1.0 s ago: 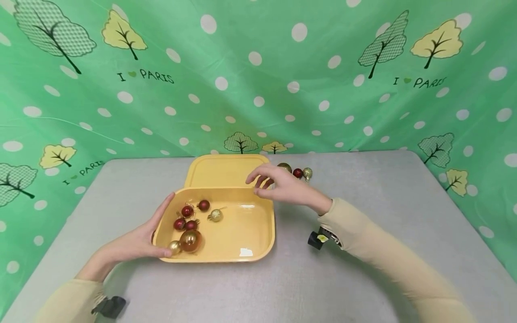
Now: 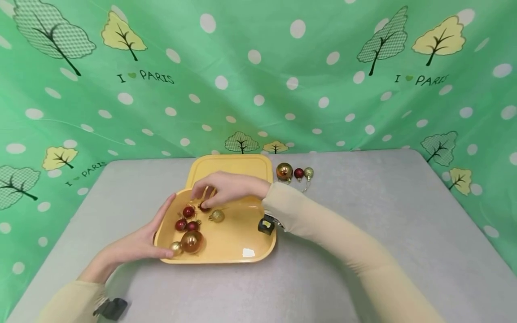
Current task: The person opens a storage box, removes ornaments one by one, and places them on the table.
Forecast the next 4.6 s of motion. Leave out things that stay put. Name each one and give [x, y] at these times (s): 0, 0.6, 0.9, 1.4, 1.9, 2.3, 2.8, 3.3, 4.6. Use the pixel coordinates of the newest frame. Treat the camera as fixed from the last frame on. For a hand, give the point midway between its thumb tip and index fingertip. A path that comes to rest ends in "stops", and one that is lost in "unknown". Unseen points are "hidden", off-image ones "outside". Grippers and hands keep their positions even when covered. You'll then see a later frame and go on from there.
small shiny red ornament: [181, 225] [181, 225] [180, 226] [182, 229] [180, 224] [181, 208] [199, 187] [220, 181] [300, 168]
right hand: [193, 205] [177, 223] [172, 230] [177, 234] [174, 227] [173, 211] [191, 190] [215, 182] [299, 164]

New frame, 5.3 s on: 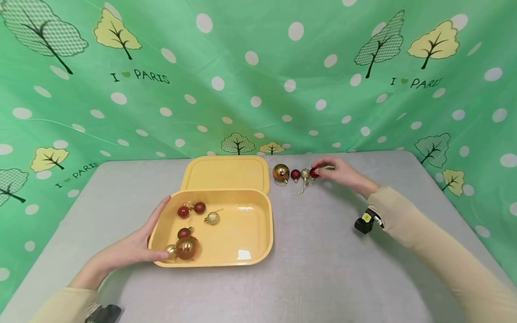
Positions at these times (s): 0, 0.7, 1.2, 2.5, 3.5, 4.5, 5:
right hand: [313, 169] [314, 168] [313, 172] [280, 170] [204, 185] [170, 218] [175, 223]

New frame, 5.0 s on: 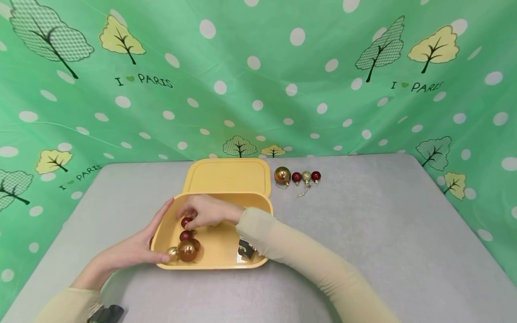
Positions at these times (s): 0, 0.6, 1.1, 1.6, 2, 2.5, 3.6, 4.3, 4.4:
small shiny red ornament: [187, 222] [184, 227] [176, 215] [182, 200] [196, 193] [223, 183] [290, 172] [321, 169] [323, 169]
right hand: [178, 225] [178, 229] [169, 212] [174, 203] [190, 194] [219, 183] [286, 173] [319, 167] [321, 166]

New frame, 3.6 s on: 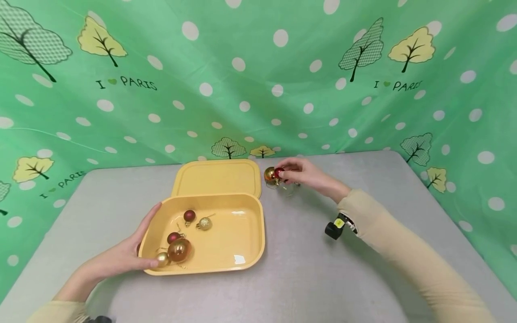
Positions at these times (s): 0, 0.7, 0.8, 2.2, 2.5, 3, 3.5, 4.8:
small shiny red ornament: [279, 172] [309, 168] [311, 168] [314, 174] stops
right hand: [275, 173] [307, 166] [310, 165] [313, 171] [313, 171] [316, 169] [314, 163] [231, 189]

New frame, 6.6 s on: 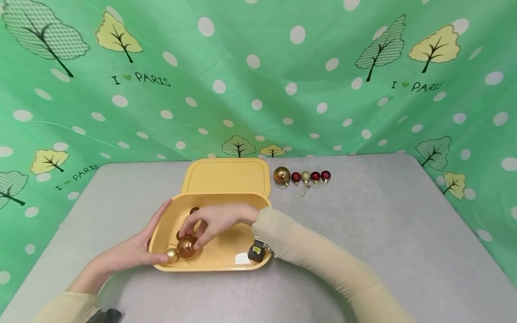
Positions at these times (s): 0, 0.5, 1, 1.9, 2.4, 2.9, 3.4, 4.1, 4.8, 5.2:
large shiny gold ornament: [188, 247] [187, 255] [189, 256] [188, 231] [207, 209] [240, 198] [267, 187] [285, 196] [287, 191] [287, 191]
right hand: [184, 245] [183, 255] [182, 259] [184, 231] [203, 208] [235, 197] [265, 186] [283, 193] [285, 189] [291, 188]

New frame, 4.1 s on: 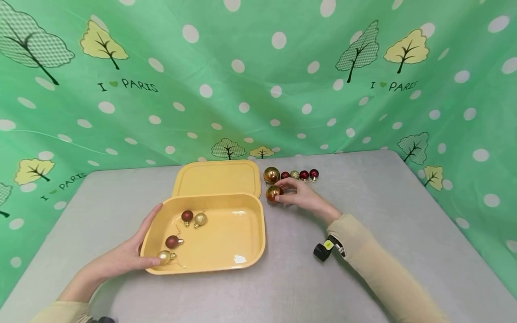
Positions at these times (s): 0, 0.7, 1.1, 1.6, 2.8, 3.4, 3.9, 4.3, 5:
right hand: [273, 193] [275, 189] [280, 188] [284, 180] [209, 202] [192, 206] [187, 214] [187, 221] [197, 230]

